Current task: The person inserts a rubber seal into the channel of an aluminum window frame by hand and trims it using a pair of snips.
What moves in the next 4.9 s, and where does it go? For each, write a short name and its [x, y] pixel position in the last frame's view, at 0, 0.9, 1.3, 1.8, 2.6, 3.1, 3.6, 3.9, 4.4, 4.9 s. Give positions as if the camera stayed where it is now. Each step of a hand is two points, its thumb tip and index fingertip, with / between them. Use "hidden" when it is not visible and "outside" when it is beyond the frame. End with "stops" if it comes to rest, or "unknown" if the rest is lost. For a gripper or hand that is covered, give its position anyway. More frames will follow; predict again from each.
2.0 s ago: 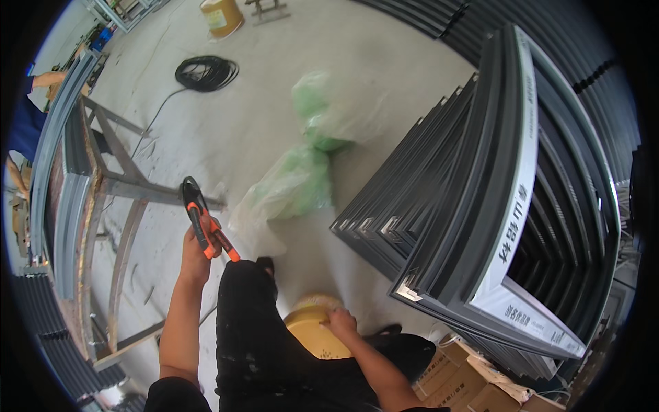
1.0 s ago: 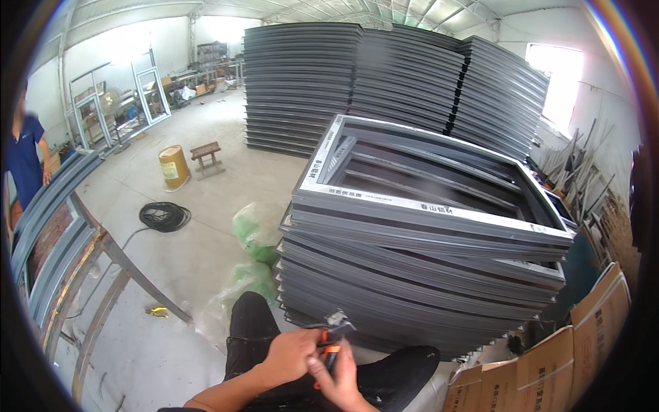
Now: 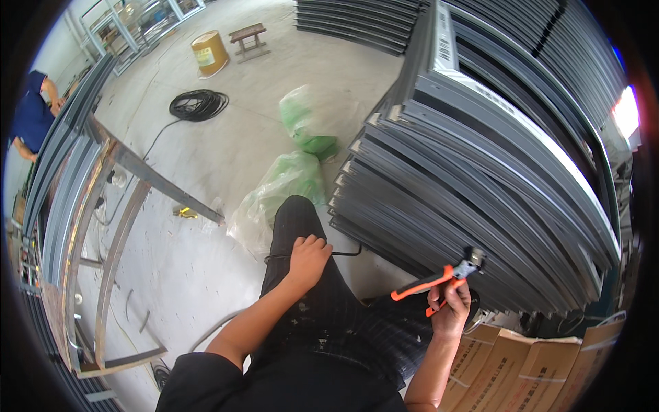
orange-handled snips: [448, 276] [419, 288] [377, 300] [355, 323] [379, 279] [357, 311] [351, 290] [355, 251] [377, 293] [364, 285]
black rubber seal strip: [340, 253] [345, 35] [345, 266] [354, 271] [353, 246] [341, 251] [329, 247] [332, 227] [367, 260] [360, 251]
left hand: [324, 255]/[328, 250] outside [298, 196]/[314, 199] [328, 303]/[339, 302] [267, 201]/[266, 195] [250, 211]/[244, 201] [269, 196]/[262, 186] [289, 204]/[285, 196] [215, 326]/[214, 329] [230, 358]/[230, 362]
right hand: [451, 289]/[448, 270] [418, 295]/[414, 278] [370, 312]/[360, 298] [347, 333]/[335, 319] [372, 277]/[377, 278] [350, 295]/[350, 296] [343, 278]/[343, 278] [348, 255]/[344, 248] [367, 306]/[364, 290] [357, 295]/[358, 278]

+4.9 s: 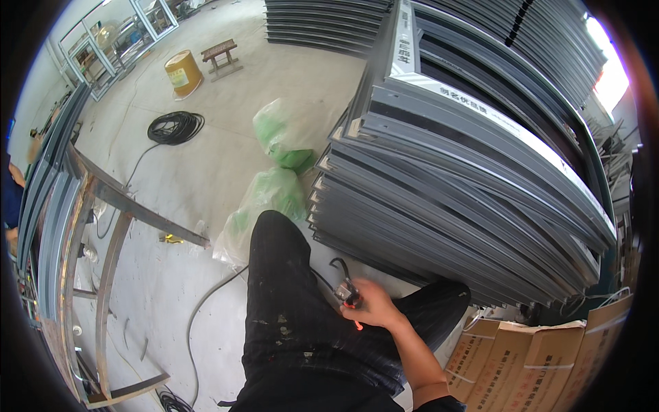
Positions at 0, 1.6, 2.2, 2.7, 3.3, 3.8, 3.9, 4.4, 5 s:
orange-handled snips: [350, 300] [360, 313] [390, 353] [378, 335] [373, 317] [369, 315] [369, 315] [396, 348] [384, 365]
black rubber seal strip: [343, 266] [360, 276] [351, 276] [387, 270] [390, 272] [388, 270] [387, 270] [390, 268] [478, 183]
left hand: [230, 378]/[230, 382] [221, 348]/[219, 346] [349, 249]/[363, 259] [363, 307]/[362, 302] [351, 305]/[354, 298] [348, 309]/[349, 302] [349, 308]/[349, 303] [352, 302]/[350, 299] [430, 168]/[428, 150]
right hand: [343, 310]/[344, 293] [354, 324]/[349, 300] [383, 362]/[375, 338] [374, 347]/[368, 330] [365, 329]/[377, 318] [365, 324]/[375, 307] [365, 323]/[373, 307] [388, 356]/[397, 340] [537, 252]/[552, 238]

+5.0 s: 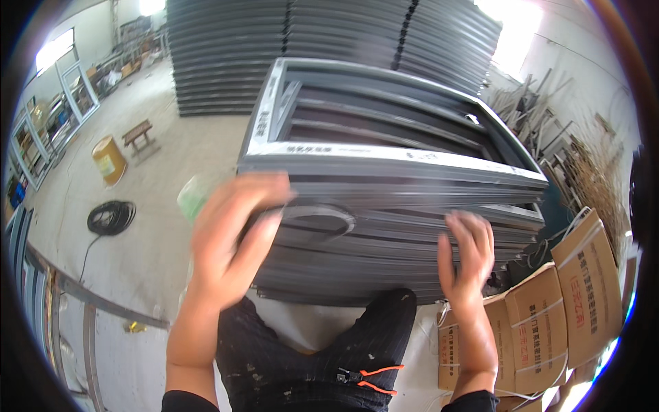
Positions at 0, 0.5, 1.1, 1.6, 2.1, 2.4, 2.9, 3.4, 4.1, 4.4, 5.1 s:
black rubber seal strip: [327, 211] [374, 224] [332, 369] [290, 345] [300, 330] [302, 328] [308, 333] [301, 333] [306, 334] [307, 340] [301, 320]
gray aluminum window frame: [391, 129] [390, 143] [366, 168] stops
left hand: [283, 214]/[279, 201] [325, 219]/[320, 212] [316, 374]/[346, 378] [264, 353]/[282, 336] [283, 295]/[270, 285] [286, 296]/[264, 283] [282, 310]/[287, 300] [282, 304]/[288, 300] [286, 305]/[292, 302] [294, 321]/[295, 318] [262, 265]/[266, 254]
right hand: [441, 238]/[449, 220] [446, 185]/[442, 183] [417, 322]/[411, 319] [332, 370]/[344, 357] [329, 377]/[335, 367] [330, 383]/[332, 375] [334, 390]/[334, 382] [326, 394]/[322, 388] [337, 385]/[331, 382] [341, 383]/[336, 378] [344, 373]/[339, 365]

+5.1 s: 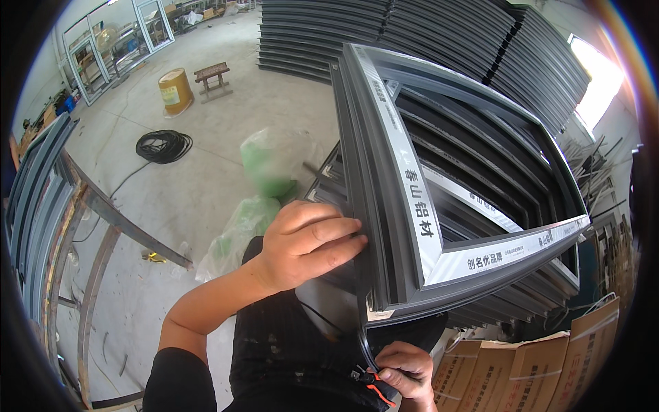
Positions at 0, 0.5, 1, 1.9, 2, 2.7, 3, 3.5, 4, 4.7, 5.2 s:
black rubber seal strip: [362, 314] [361, 315] [360, 314] [357, 315] [357, 315] [361, 316] [360, 313] [363, 317] [373, 326] [401, 316] [401, 318]
left hand: [344, 247]/[356, 238] [349, 242]/[359, 237] [352, 259]/[358, 259] [346, 235]/[351, 225] [346, 235]/[351, 225] [347, 232]/[354, 214] [342, 211]/[349, 195] [340, 191]/[350, 169] [359, 266]/[362, 264] [371, 323]/[371, 316] [372, 325]/[372, 317]
right hand: [378, 376]/[373, 366] [379, 373]/[378, 361] [378, 372]/[377, 362] [373, 368]/[371, 360] [373, 368]/[371, 360] [372, 367]/[371, 358] [372, 366]/[370, 357] [377, 370]/[379, 360] [432, 343]/[441, 333] [434, 316]/[437, 311] [439, 319]/[436, 312]

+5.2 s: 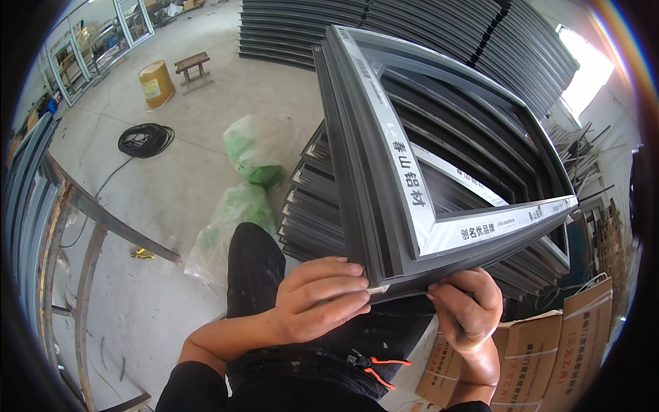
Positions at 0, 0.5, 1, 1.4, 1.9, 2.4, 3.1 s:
black rubber seal strip: [396, 297] [400, 294] [407, 293] [355, 231] [278, 141] [292, 175] [253, 174]
gray aluminum window frame: [445, 157] [445, 157] [452, 155] [442, 121] [419, 96] [428, 107] [428, 107]
left hand: [368, 305]/[368, 296] [378, 303]/[383, 299] [380, 295]/[382, 299] [293, 180]/[296, 174] [260, 132]/[254, 121] [303, 260]/[292, 248] [292, 271]/[285, 271]
right hand: [435, 296]/[432, 288] [431, 298]/[425, 289] [520, 233]/[524, 213] [489, 158]/[502, 180] [391, 102]/[419, 108] [385, 205]/[386, 190] [384, 322]/[385, 317]

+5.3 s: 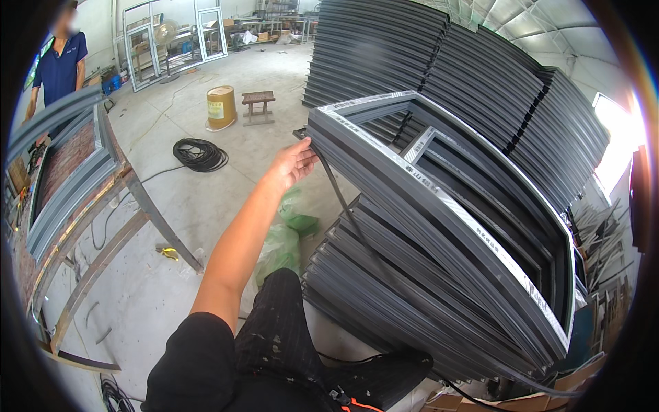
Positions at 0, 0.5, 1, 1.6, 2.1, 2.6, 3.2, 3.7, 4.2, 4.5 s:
black rubber seal strip: [360, 237] [429, 248] [426, 245] [427, 253] [438, 268] [448, 280] [466, 304] [464, 309] [469, 291] [457, 305]
gray aluminum window frame: [458, 185] [458, 185] [458, 185] [458, 185] [458, 185] [458, 185] [458, 185] [458, 185] [467, 210] [460, 210]
left hand: [308, 138]/[312, 146] [317, 146]/[316, 153] [347, 169]/[345, 176] [342, 181]/[338, 163] [377, 217]/[374, 198] [412, 250]/[417, 241] [437, 274]/[443, 272] [460, 298]/[467, 295] [378, 210]/[381, 196] [441, 242]/[425, 183]

